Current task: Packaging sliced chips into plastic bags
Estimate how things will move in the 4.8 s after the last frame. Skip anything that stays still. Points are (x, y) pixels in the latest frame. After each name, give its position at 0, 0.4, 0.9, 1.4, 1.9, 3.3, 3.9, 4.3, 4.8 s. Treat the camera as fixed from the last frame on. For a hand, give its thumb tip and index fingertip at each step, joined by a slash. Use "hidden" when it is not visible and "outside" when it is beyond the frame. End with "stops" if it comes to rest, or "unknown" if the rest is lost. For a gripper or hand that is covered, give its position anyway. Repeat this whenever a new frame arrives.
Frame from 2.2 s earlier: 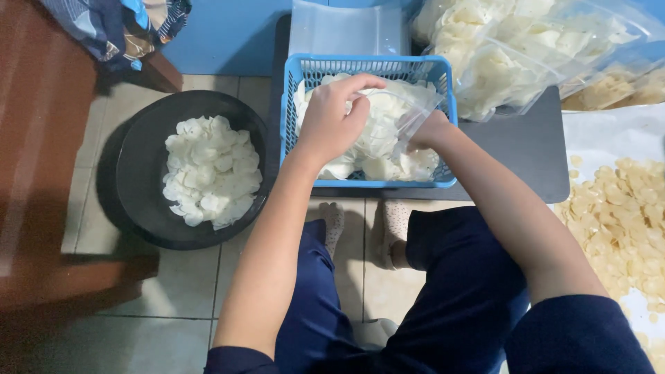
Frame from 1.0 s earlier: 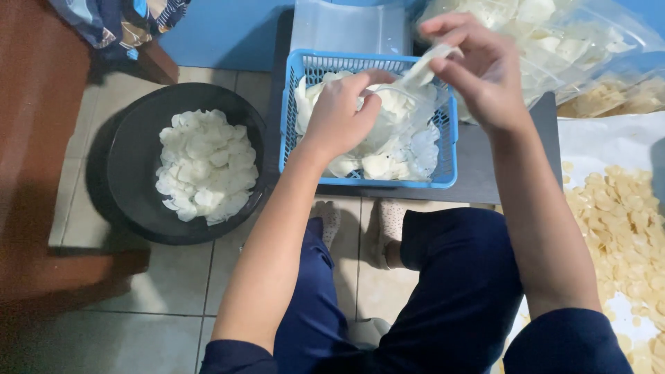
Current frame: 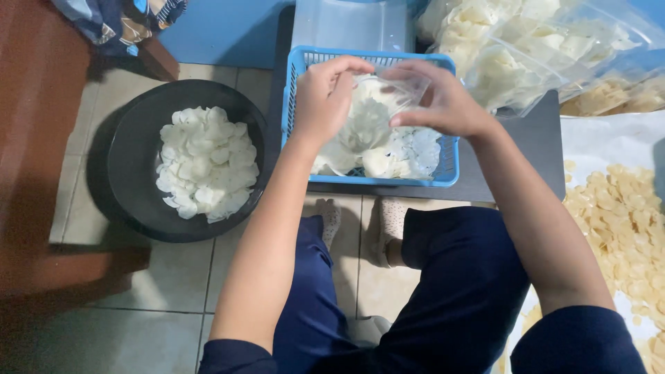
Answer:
clear zip bag of white chips: (372, 112) (378, 69) (381, 59) (376, 61) (354, 82) (331, 65) (365, 89) (338, 115) (346, 118)
left hand: (349, 76)/(373, 70) (388, 112)/(351, 35) (407, 100)/(383, 42) (399, 96)/(372, 41) (344, 53)/(342, 25) (301, 48)/(277, 31) (372, 71)/(353, 45) (314, 69)/(318, 66) (328, 76)/(341, 79)
right hand: (396, 126)/(385, 77) (406, 81)/(418, 90) (428, 53)/(399, 17) (425, 58)/(395, 30) (387, 72)/(378, 64) (344, 140)/(345, 131) (388, 102)/(393, 43) (396, 110)/(383, 100) (393, 142)/(396, 140)

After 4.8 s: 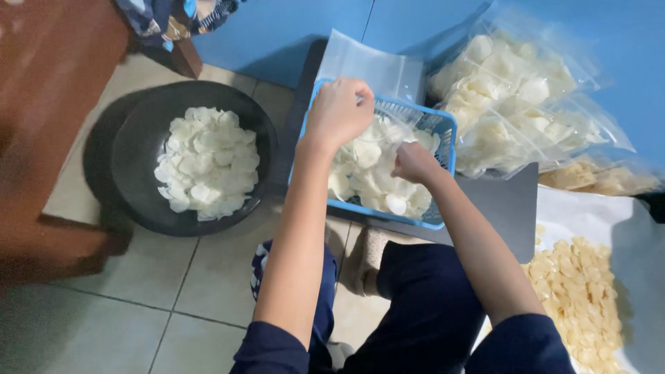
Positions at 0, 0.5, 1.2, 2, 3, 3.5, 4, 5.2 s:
clear zip bag of white chips: (372, 140) (385, 133) (387, 132) (384, 129) stops
left hand: (366, 102)/(374, 107) (367, 118)/(382, 108) (362, 115)/(380, 106) (361, 117)/(383, 103) (365, 115)/(377, 101) (356, 115)/(375, 99) (360, 121)/(377, 98) (354, 115)/(375, 98)
right hand: (397, 170)/(399, 168) (426, 94)/(431, 92) (403, 150)/(403, 151) (433, 97)/(437, 92) (383, 180)/(396, 169) (409, 152)/(414, 153) (393, 114)/(392, 107) (403, 173)/(407, 174)

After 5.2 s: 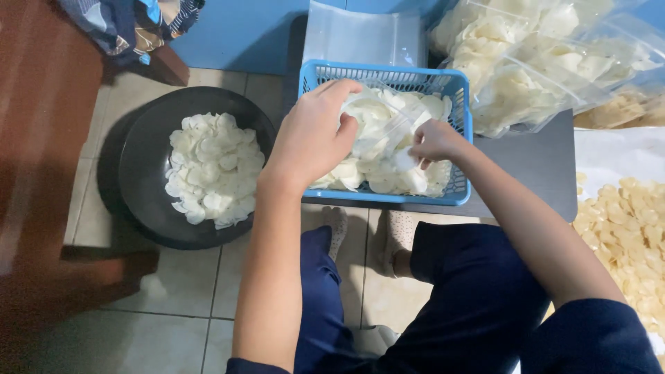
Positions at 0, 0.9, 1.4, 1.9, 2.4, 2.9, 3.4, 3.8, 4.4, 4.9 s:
round white chip: hidden hidden hidden hidden hidden hidden (408, 98) (395, 95) hidden hidden
left hand: (341, 119)/(363, 93) (352, 123)/(365, 95) (349, 121)/(372, 96) (350, 120)/(373, 98) (356, 122)/(367, 94) (350, 122)/(374, 98) (349, 121)/(371, 96) (354, 124)/(365, 89) (350, 121)/(370, 92) (354, 118)/(371, 91)
right hand: (414, 156)/(418, 157) (436, 74)/(418, 81) (406, 130)/(411, 111) (411, 105)/(417, 99) (417, 82)/(404, 72) (414, 121)/(415, 106) (416, 96)/(417, 90) (418, 92)/(415, 83) (429, 114)/(426, 105) (429, 125)/(433, 122)

